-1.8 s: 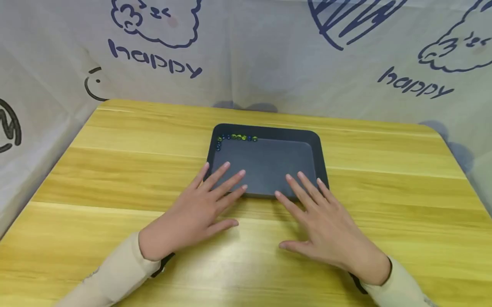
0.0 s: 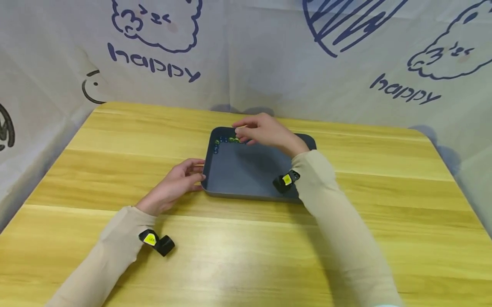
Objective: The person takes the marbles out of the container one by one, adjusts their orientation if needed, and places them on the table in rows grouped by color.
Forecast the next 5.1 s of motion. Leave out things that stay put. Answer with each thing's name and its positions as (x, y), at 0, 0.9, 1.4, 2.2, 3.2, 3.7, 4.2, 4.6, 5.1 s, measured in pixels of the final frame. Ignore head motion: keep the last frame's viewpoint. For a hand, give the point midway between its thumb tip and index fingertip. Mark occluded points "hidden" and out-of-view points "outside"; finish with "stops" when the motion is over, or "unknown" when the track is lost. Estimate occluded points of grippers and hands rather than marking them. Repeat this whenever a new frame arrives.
blue-green glass marble: (216, 152) (216, 152) (216, 152) (213, 156) (213, 152) (216, 135) (219, 127) (221, 131) (226, 139)
right hand: (233, 130) (221, 145) (218, 151) (213, 154) (213, 151) (215, 137) (219, 128) (221, 132) (227, 140)

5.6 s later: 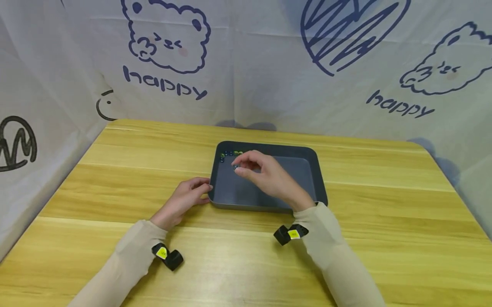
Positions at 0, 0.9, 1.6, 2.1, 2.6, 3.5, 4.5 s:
blue-green glass marble: (235, 167) (234, 194) (219, 228) (218, 233) stops
right hand: (234, 167) (232, 194) (219, 226) (216, 229) (218, 229) (220, 230) (224, 228)

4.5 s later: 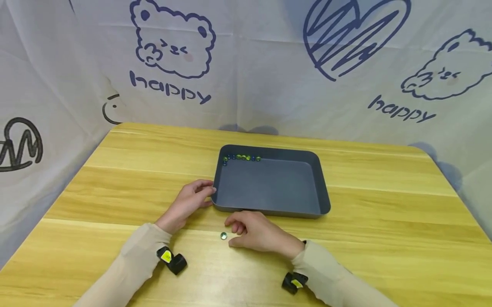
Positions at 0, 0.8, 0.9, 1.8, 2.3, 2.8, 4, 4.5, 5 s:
blue-green glass marble: (225, 164) (225, 164) (225, 164) (225, 164) (225, 164) (225, 164) (224, 166) (230, 155) (232, 148)
right hand: (227, 230) (244, 197) (247, 183) (242, 147) (233, 151) (228, 160) (224, 165) (229, 155) (231, 149)

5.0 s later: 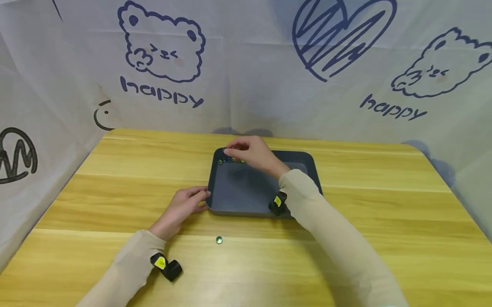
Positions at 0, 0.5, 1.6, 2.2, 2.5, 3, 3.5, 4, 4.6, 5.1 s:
blue-green glass marble: (224, 151) (231, 157) (235, 200) (238, 217) (240, 222) (239, 232) (237, 237) (240, 245) stops
right hand: (225, 152) (230, 157) (235, 199) (238, 215) (240, 221) (238, 230) (237, 234) (241, 240) stops

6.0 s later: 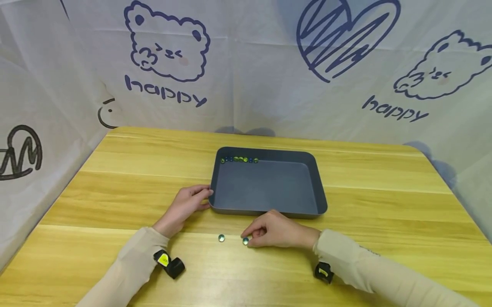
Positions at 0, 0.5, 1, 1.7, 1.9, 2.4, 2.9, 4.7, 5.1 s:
right hand: (243, 237) (243, 237) (242, 237) (245, 234) (250, 229) (255, 230) (245, 234) (245, 238) (245, 238)

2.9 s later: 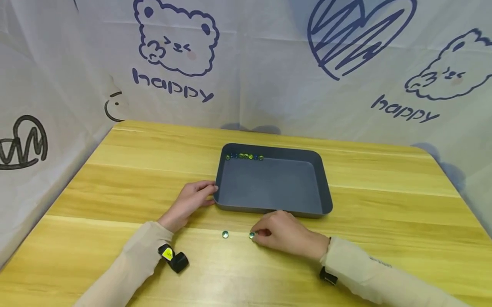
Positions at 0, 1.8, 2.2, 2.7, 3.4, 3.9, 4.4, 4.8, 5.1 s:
right hand: (250, 232) (249, 236) (249, 236) (252, 233) (268, 165) (263, 146) (257, 150) (256, 158) (254, 159)

